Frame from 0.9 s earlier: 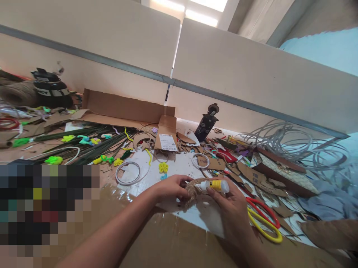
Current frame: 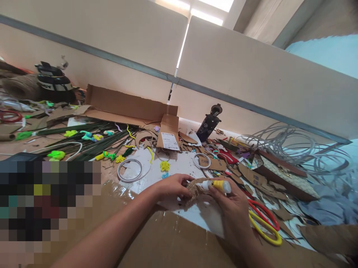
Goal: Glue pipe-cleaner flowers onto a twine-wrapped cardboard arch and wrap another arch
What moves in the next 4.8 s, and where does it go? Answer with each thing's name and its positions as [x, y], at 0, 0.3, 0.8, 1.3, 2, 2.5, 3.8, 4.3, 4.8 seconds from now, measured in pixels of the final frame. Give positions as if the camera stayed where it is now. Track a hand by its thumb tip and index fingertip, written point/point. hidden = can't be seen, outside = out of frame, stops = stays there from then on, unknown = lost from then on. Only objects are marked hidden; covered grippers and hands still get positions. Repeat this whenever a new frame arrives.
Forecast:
white glue bottle with yellow label: [215, 186] [215, 186] [217, 184] [223, 182] [212, 184] [211, 180] hidden [214, 183] [214, 184]

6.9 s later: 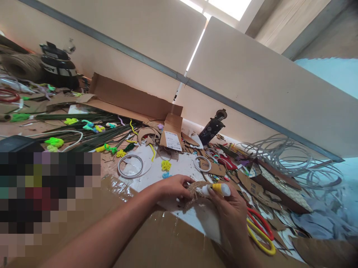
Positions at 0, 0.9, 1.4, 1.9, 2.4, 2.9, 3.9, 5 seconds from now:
twine-wrapped cardboard arch: [196, 188] [196, 189] [195, 189] [195, 188] [196, 188] [195, 188] [208, 190] [199, 190]
white glue bottle with yellow label: [215, 190] [217, 187] [214, 189] [214, 189] [216, 189] [215, 189] [241, 185] [192, 154]
right hand: [210, 190]/[213, 189] [212, 188]/[215, 186] [210, 189]/[212, 187] [210, 190]/[212, 187] [211, 189]/[213, 187] [210, 190]/[212, 186] [248, 182]/[240, 176] [193, 156]/[197, 149]

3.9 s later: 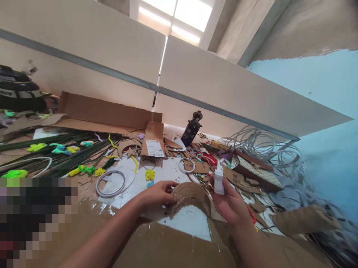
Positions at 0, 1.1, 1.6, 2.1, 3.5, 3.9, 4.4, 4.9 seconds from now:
twine-wrapped cardboard arch: [191, 192] [184, 194] [176, 204] [175, 201] [188, 197] [187, 197] [187, 195] [192, 188]
white glue bottle with yellow label: [219, 180] [177, 159] hidden hidden [177, 157] stops
yellow pipe-cleaner flower: [150, 175] [150, 175] [150, 175] [148, 173] [180, 186] [178, 185] [177, 186] [179, 183]
left hand: [175, 204]/[183, 190] [176, 205]/[184, 195] [188, 175]/[183, 171] [176, 199]/[177, 195] [176, 198]/[178, 191] [177, 197]/[178, 190] [182, 189]/[176, 190] [183, 185]/[177, 187]
right hand: [223, 176]/[217, 173] [177, 161]/[180, 153] [154, 175]/[147, 169] [154, 174]/[149, 174] [183, 183]/[180, 183] [182, 182]/[179, 183] [181, 183]/[179, 183] [188, 175]/[183, 172]

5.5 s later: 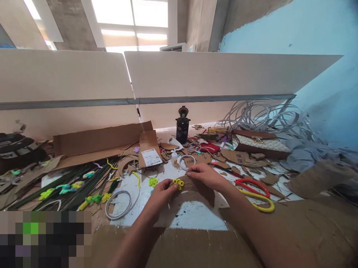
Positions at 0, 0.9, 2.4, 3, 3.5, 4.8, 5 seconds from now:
twine-wrapped cardboard arch: [193, 185] [192, 186] [190, 186] [179, 173] [178, 167] [185, 179] [185, 180]
white glue bottle with yellow label: [175, 158] [175, 158] [175, 158] [175, 157] [183, 150] [195, 174] [196, 174]
yellow pipe-cleaner flower: [178, 183] [177, 184] [175, 184] [161, 173] [159, 172] [170, 182] [171, 183]
left hand: [181, 185]/[180, 185] [181, 183]/[177, 188] [182, 187]/[177, 188] [165, 174]/[166, 176] [163, 172]/[163, 173] [174, 182]/[176, 182] [175, 183]/[178, 184]
right hand: [187, 175]/[188, 179] [186, 175]/[186, 180] [184, 176]/[184, 181] [178, 163]/[178, 158] [182, 153]/[182, 149] [195, 177]/[196, 170] [196, 175]/[197, 170]

